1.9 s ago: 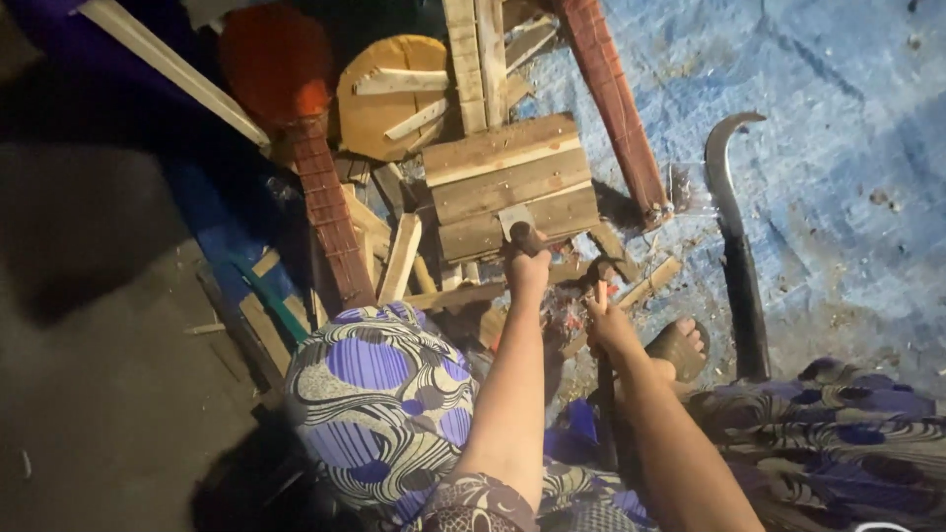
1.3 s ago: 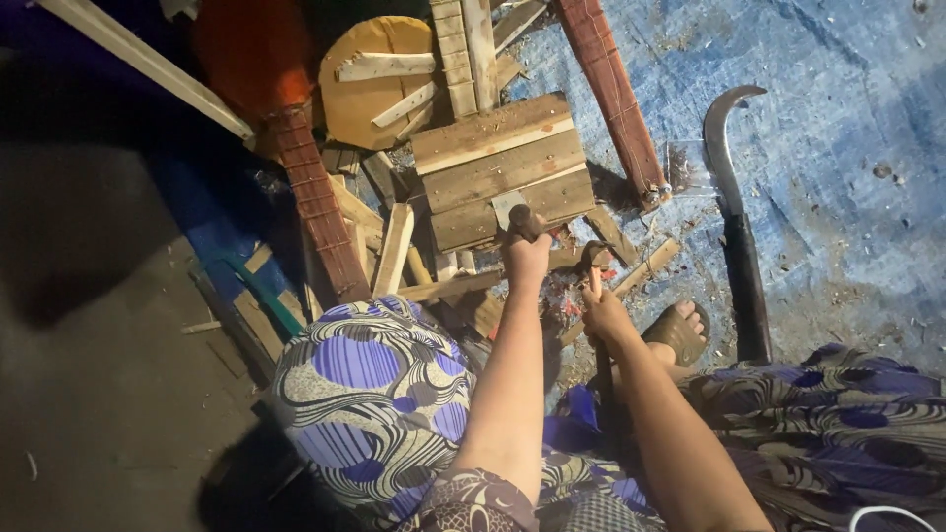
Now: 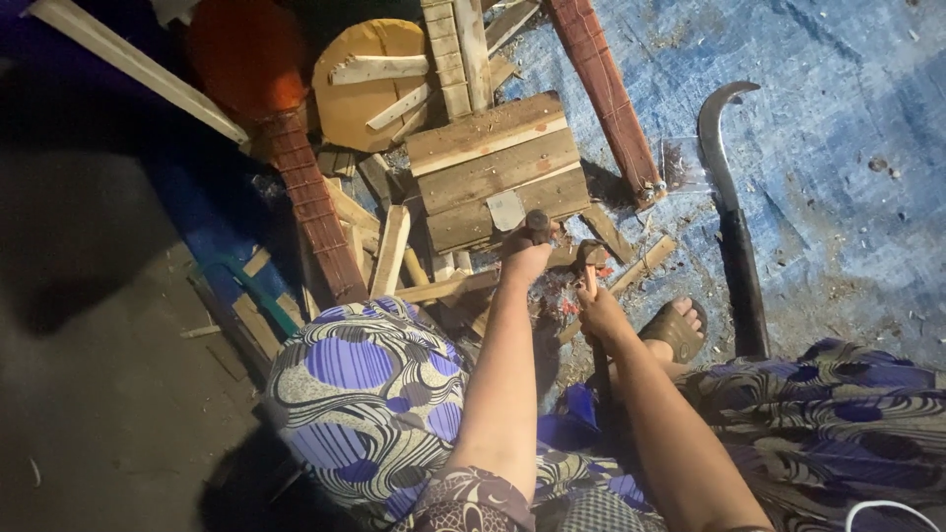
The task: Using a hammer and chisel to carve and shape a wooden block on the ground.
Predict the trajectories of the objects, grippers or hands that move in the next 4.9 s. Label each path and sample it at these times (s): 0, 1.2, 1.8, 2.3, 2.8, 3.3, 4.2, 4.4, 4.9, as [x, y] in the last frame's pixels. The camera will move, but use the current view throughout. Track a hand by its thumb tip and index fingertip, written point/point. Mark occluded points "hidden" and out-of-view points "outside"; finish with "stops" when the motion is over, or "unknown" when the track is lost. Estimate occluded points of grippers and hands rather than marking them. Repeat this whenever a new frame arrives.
claw hammer: [591, 281] [608, 255] [589, 257] [583, 255] [645, 256] [650, 267] [590, 281] stops
chisel with dark wooden handle: [535, 229] [553, 231] [559, 230] [552, 227] [554, 233] [551, 235] [548, 231] [543, 232] [499, 228]
left hand: [546, 245]/[556, 230] [560, 246]/[558, 221] [562, 245]/[559, 218] [566, 242]/[562, 220] [571, 239]/[563, 228] [568, 236]/[562, 230] [575, 238]/[566, 236] [566, 236]/[558, 232] [526, 234]/[507, 231]
right hand: [580, 293]/[581, 304] [599, 302]/[597, 273] [582, 284]/[588, 277] [570, 275]/[578, 253] [615, 297]/[605, 275] [612, 314]/[614, 274] [585, 286]/[582, 303] stops

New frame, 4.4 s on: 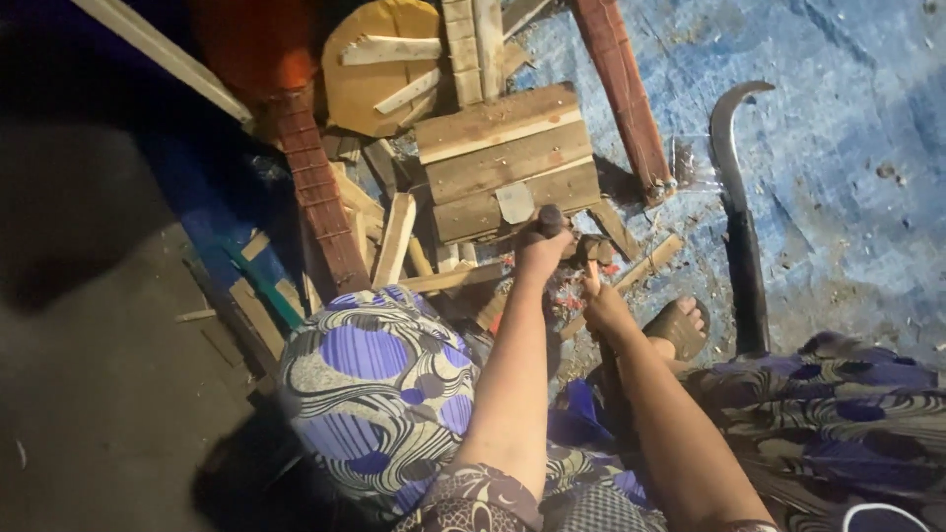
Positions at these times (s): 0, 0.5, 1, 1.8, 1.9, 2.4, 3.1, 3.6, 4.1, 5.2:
claw hammer: [593, 275] [587, 276] [588, 276] [608, 346] [592, 285] [587, 274] stops
chisel with dark wooden handle: [548, 223] [504, 218] [561, 222] [616, 246] [606, 242] [512, 214] [573, 219] [520, 213] [510, 218] [542, 214]
left hand: [572, 227]/[564, 224] [531, 225]/[512, 221] [575, 237]/[565, 226] [610, 263]/[608, 238] [601, 257]/[599, 233] [532, 227]/[523, 225] [582, 236]/[569, 211] [539, 226]/[527, 219] [534, 210]/[519, 216] [558, 223]/[546, 211]

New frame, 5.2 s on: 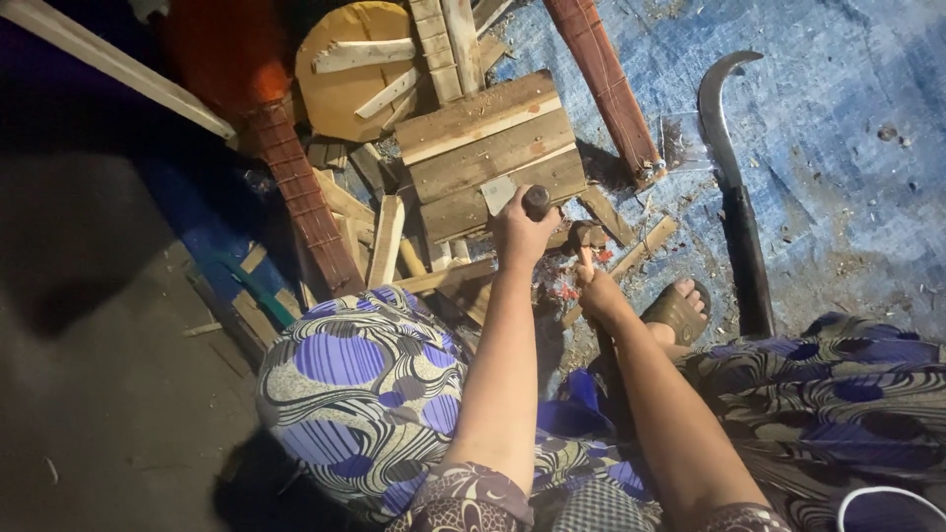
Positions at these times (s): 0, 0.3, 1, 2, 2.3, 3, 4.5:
claw hammer: [585, 262] [587, 261] [586, 258] [679, 215] [572, 233] [575, 228] [601, 242]
chisel with dark wooden handle: [535, 202] [541, 206] [528, 203] [551, 209] [548, 214] [555, 200] [551, 197]
left hand: [553, 211]/[539, 200] [556, 217]/[547, 202] [547, 209]/[533, 198] [560, 223]/[554, 205] [563, 217]/[559, 202] [567, 220]/[560, 204] [565, 207]/[554, 190]
right hand: [581, 267]/[577, 288] [580, 267]/[577, 289] [580, 265]/[577, 286] [660, 239]/[622, 222] [569, 253]/[572, 253] [575, 258]/[558, 262] [597, 247]/[587, 267]

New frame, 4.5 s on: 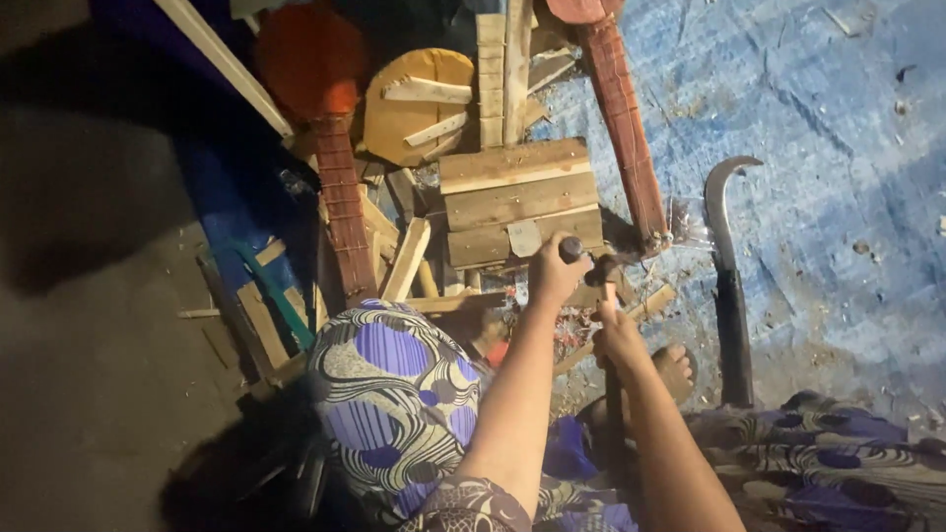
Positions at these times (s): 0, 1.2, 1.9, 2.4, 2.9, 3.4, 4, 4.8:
claw hammer: [609, 299] [592, 310] stops
chisel with dark wooden handle: [571, 250] [461, 271] [560, 248] [558, 251] [557, 252] [558, 255] stops
left hand: [583, 261]/[574, 244] [479, 258]/[466, 259] [570, 264]/[573, 242] [565, 269]/[567, 247] stops
right hand: [606, 303]/[593, 321] [585, 313]/[579, 335] [583, 315]/[574, 337] stops

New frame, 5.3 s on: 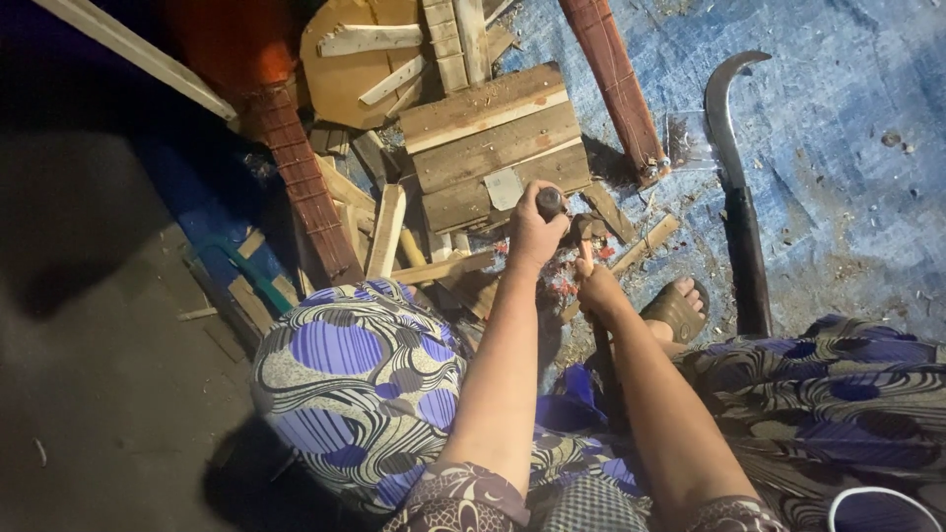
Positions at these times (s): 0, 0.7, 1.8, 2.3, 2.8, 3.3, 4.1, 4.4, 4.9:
claw hammer: [587, 254] [584, 257] [585, 257] [585, 256] [586, 256] [587, 254] [580, 238] [588, 236] [644, 236]
right hand: [581, 259]/[576, 283] [580, 261]/[576, 283] [580, 261]/[575, 284] [581, 261]/[576, 283] [579, 261]/[576, 284] [581, 256]/[578, 276] [575, 261]/[583, 261] [582, 257]/[576, 259] [618, 280]/[605, 264]

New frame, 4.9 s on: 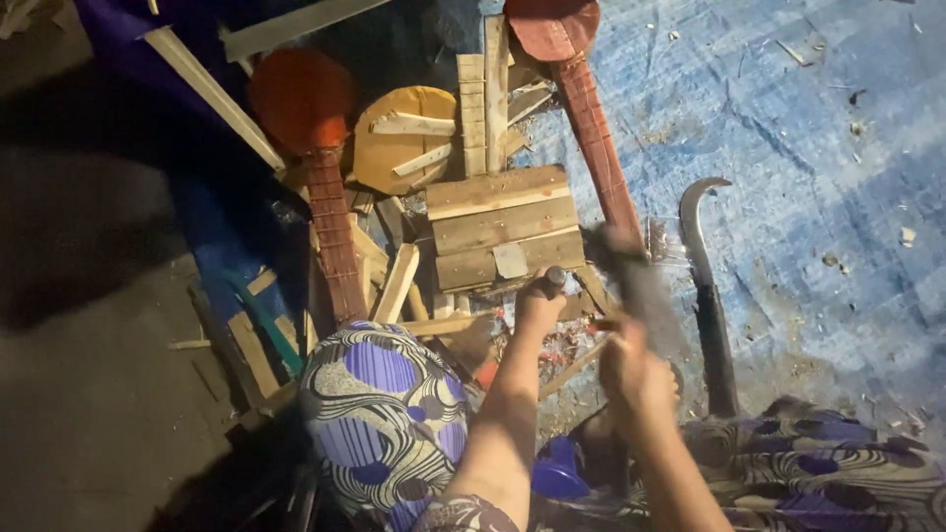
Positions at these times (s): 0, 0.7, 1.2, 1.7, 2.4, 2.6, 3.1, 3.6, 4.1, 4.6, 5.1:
claw hammer: [636, 310] [586, 322] [584, 327] [583, 328] [594, 328] [593, 328] [595, 327] [595, 326] [582, 324] [655, 292] [648, 317]
chisel with dark wooden handle: [551, 282] [549, 281] [552, 284] [496, 279] [536, 275] [539, 275] [536, 273] [539, 272] [549, 276] [562, 284] [572, 293]
left hand: [559, 299]/[556, 273] [561, 293]/[559, 278] [566, 299]/[569, 282] [517, 273]/[483, 270] [551, 286]/[541, 265] [552, 285]/[542, 264] [550, 284]/[538, 265] [552, 286]/[542, 266] [561, 289]/[554, 270] [568, 294]/[563, 280] [578, 299]/[572, 279]
right hand: [613, 346]/[600, 332] [579, 329]/[580, 339] [576, 333]/[572, 350] [580, 326]/[568, 342] [583, 328]/[573, 354] [585, 331]/[570, 354] [590, 330]/[573, 350] [591, 330]/[573, 350] [580, 328]/[573, 331] [647, 311]/[614, 307] [633, 325]/[613, 320]

